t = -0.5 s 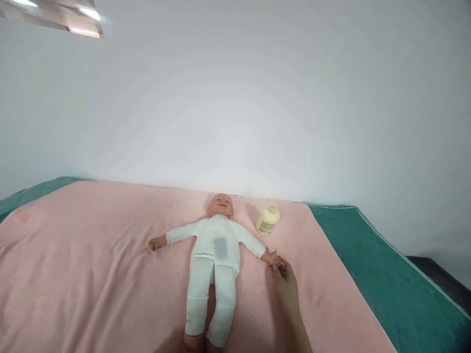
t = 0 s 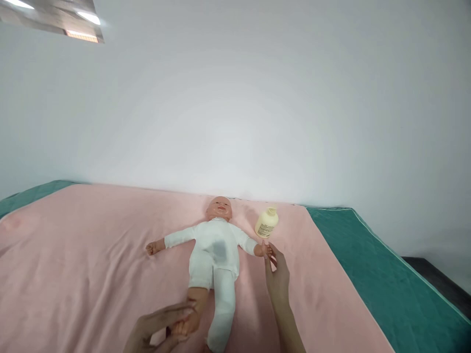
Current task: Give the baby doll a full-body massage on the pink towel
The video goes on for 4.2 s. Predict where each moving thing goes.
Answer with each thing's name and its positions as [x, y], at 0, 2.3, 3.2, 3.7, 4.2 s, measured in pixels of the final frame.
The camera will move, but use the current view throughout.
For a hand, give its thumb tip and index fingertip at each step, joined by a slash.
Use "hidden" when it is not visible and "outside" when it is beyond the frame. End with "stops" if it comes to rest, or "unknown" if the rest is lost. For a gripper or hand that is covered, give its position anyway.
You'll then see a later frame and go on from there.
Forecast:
right hand: [268, 252]/[269, 243] [242, 257]/[240, 245] [270, 256]/[269, 250] unknown

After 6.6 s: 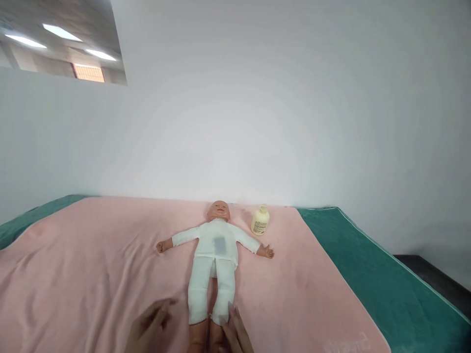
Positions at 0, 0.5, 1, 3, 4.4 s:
left hand: [167, 295]/[172, 290] [161, 241]/[164, 241] [165, 230]/[165, 230] [170, 239]/[163, 234] [167, 250]/[163, 247]
right hand: [223, 343]/[224, 319] [210, 287]/[211, 268] [219, 240]/[218, 233] [233, 308]/[226, 291] [216, 214]/[215, 211]

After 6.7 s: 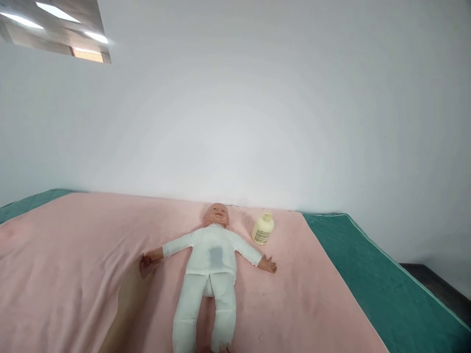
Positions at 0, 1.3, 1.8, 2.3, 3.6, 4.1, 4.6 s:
right hand: [209, 225]/[209, 218] [237, 299]/[237, 273] unknown

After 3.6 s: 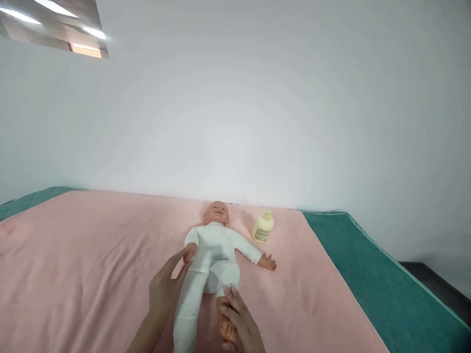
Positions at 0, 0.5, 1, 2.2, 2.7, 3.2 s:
right hand: [221, 350]/[222, 309] [211, 249]/[211, 238] [207, 298]/[209, 280] [226, 328]/[225, 297] unknown

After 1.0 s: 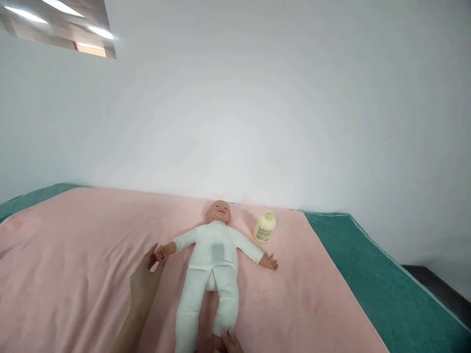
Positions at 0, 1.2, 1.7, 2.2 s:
left hand: [163, 254]/[157, 245] [179, 257]/[178, 246] unknown
right hand: [210, 295]/[211, 277] [228, 325]/[227, 294] unknown

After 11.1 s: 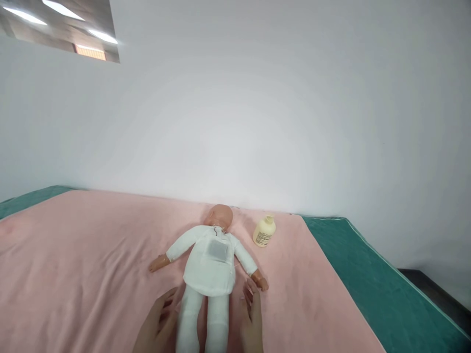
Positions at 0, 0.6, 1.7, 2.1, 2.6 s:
right hand: [244, 291]/[247, 277] [222, 290]/[214, 284] [220, 275]/[211, 275] stops

